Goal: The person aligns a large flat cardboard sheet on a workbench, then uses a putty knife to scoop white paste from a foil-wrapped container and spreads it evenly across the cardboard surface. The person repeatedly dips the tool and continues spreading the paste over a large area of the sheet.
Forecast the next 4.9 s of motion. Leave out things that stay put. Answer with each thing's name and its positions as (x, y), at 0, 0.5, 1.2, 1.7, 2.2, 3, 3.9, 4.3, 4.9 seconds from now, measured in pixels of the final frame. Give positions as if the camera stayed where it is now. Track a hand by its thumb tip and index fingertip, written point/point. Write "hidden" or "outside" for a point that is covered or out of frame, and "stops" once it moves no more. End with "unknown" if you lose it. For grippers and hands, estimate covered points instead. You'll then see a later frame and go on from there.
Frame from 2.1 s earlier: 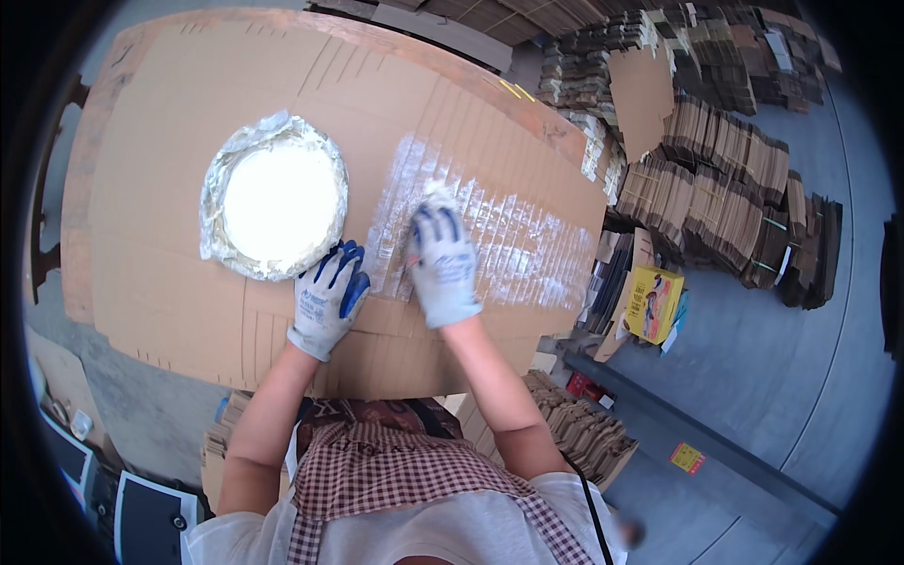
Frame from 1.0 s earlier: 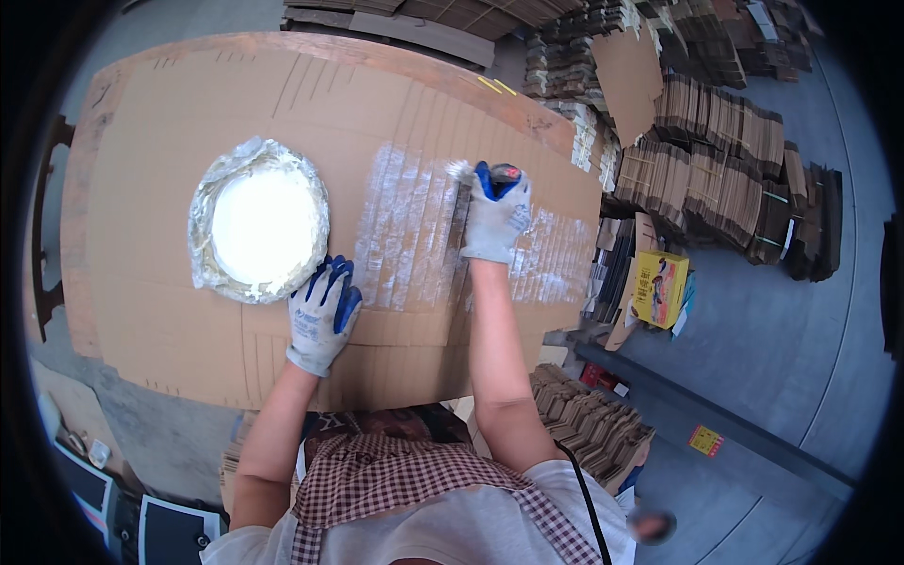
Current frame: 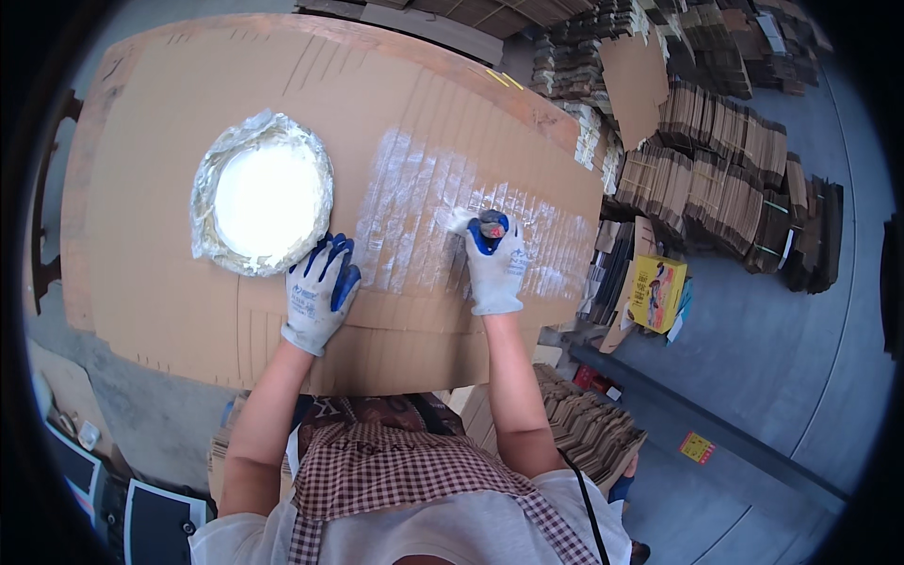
glue brush with red-tipped handle: (479, 223) (453, 227) (407, 278) (433, 296) (429, 302) (486, 313) (464, 273) (491, 259) (479, 261)
left hand: (350, 272)/(349, 245) (350, 273)/(348, 244) (353, 272)/(349, 243) (352, 272)/(348, 243) (350, 268)/(348, 242) (420, 364)/(430, 338) (440, 354)/(442, 340) stops
right hand: (469, 230)/(489, 218) (440, 242)/(462, 221) (400, 292)/(416, 263) (411, 306)/(435, 282) (419, 308)/(441, 291) (471, 319)/(499, 303) (455, 301)/(472, 280) (479, 273)/(502, 255) (463, 269)/(491, 252)

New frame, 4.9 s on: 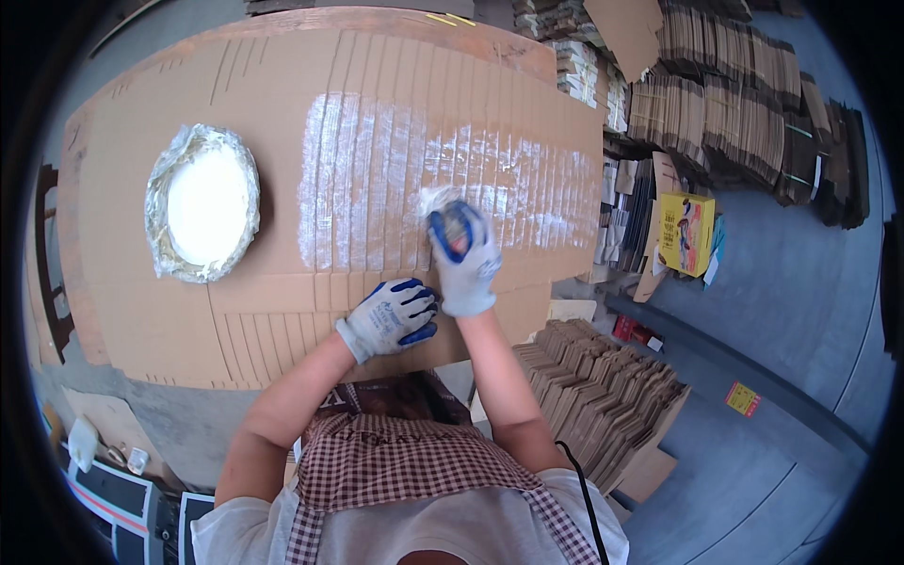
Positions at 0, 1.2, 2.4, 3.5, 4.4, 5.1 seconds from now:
glue brush with red-tipped handle: (448, 219) (489, 151) (507, 126) (504, 191) (451, 230) (486, 184)
right hand: (432, 231)/(460, 206) (475, 146)/(502, 146) (497, 116)/(520, 121) (475, 209)/(492, 181) (453, 260)/(451, 236) (491, 204)/(493, 179)

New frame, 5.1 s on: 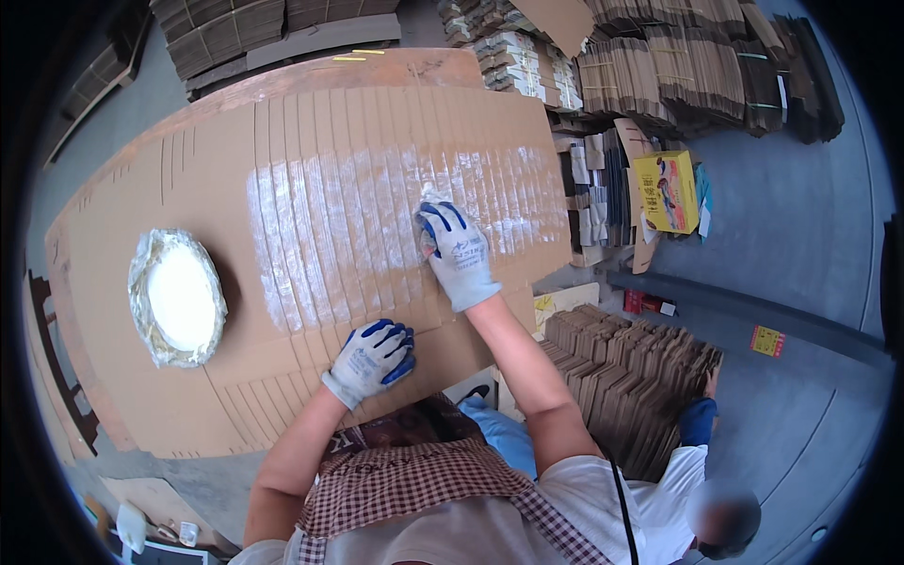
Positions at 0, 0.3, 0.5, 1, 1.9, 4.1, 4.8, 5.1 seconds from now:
glue brush with red-tipped handle: (431, 209) (497, 182) (471, 187) (453, 155) (477, 174) (459, 295) (492, 278) (500, 278)
left hand: (409, 361)/(410, 347) (425, 371)/(428, 351) (455, 362)/(458, 334) (455, 356)/(455, 329) (454, 354)/(455, 330) (448, 352)/(450, 329) (489, 351)/(489, 325) (486, 341)/(485, 313)
right hand: (441, 227)/(436, 202) (488, 192)/(506, 178) (464, 193)/(477, 179) (445, 157)/(467, 150) (459, 178)/(485, 171) (451, 307)/(472, 284) (489, 286)/(506, 267) (495, 285)/(514, 262)

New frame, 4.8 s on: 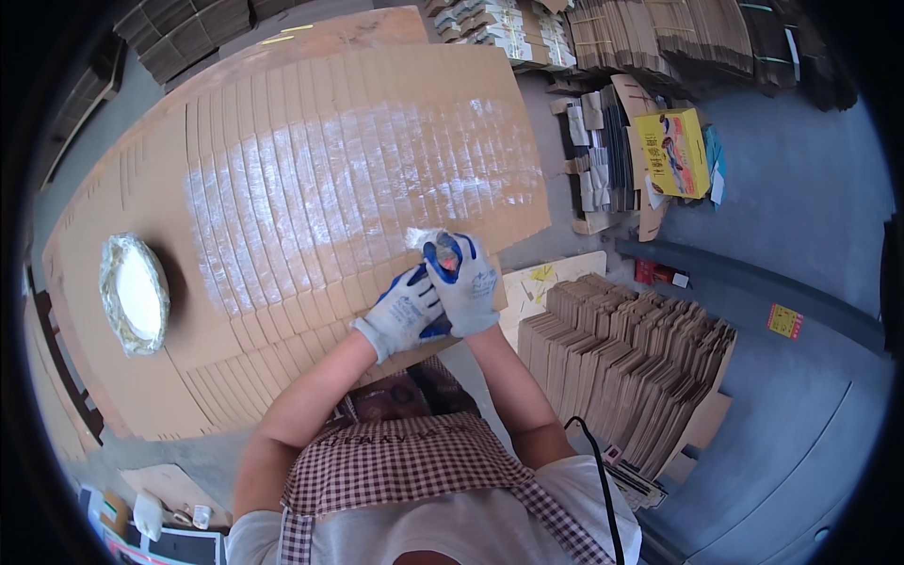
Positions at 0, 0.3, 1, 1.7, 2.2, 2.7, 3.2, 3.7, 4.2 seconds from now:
glue brush with red-tipped handle: (436, 247) (446, 248) (451, 209) (477, 184) (461, 224) (494, 186) (471, 209) (466, 239) (492, 222)
left hand: (444, 330)/(445, 300) (443, 319)/(442, 287) stops
right hand: (434, 256)/(453, 234) (442, 256)/(463, 228) (454, 249)/(446, 220) (464, 228)/(465, 190) (472, 252)/(467, 223) (489, 218)/(488, 191) (479, 229)/(475, 202) (477, 274)/(468, 247) (492, 256)/(486, 232)

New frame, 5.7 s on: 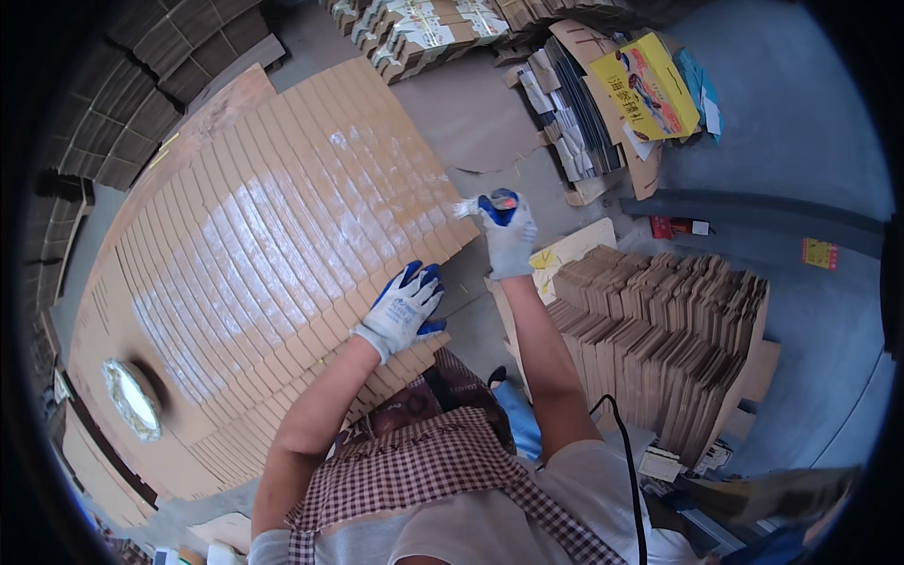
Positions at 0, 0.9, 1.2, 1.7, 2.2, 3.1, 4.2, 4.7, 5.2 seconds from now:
glue brush with red-tipped handle: (486, 205) (408, 258) (434, 229) (383, 219) (374, 175) (311, 143) (364, 111) (371, 105) (317, 117)
right hand: (475, 210)/(498, 200) (402, 269)/(417, 239) (416, 240)/(433, 214) (380, 226)/(389, 201) (363, 187)/(379, 161) (306, 145)/(328, 124) (355, 113)/(380, 93) (364, 107)/(385, 87) (320, 116)/(324, 93)

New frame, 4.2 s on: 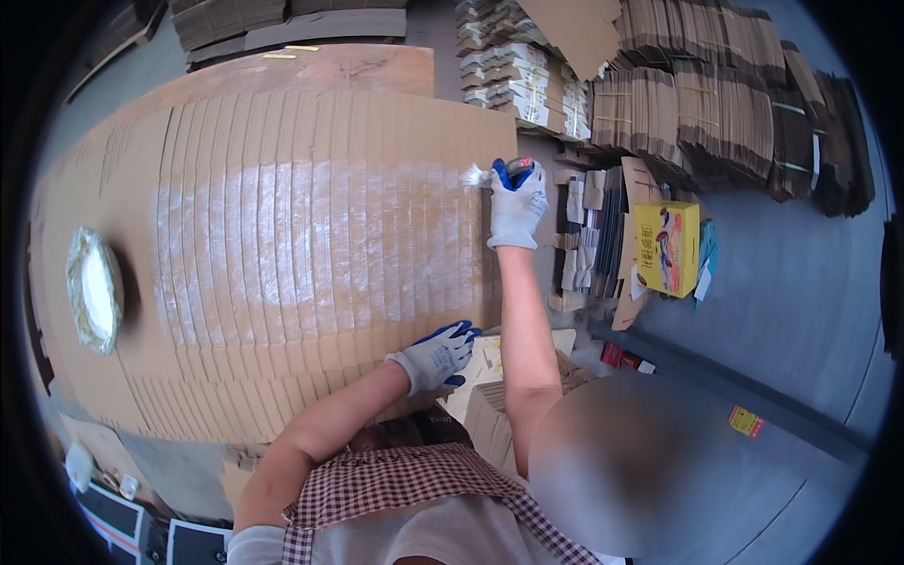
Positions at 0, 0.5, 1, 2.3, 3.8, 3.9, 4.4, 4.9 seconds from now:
glue brush with red-tipped handle: (499, 172) (507, 171) (484, 161) (124, 282) (468, 176) (505, 177) (530, 179) (530, 176)
left hand: (464, 380)/(469, 350) (461, 386)/(465, 352) (462, 386)/(470, 357) (354, 448)/(369, 424) (438, 388)/(446, 357) stops
right hand: (492, 168)/(520, 166) (501, 169)/(526, 165) (489, 165)/(503, 147) (122, 278)/(127, 260) (479, 174)/(505, 175) (497, 175)/(523, 176) (522, 174)/(548, 173) (520, 169)/(544, 169)

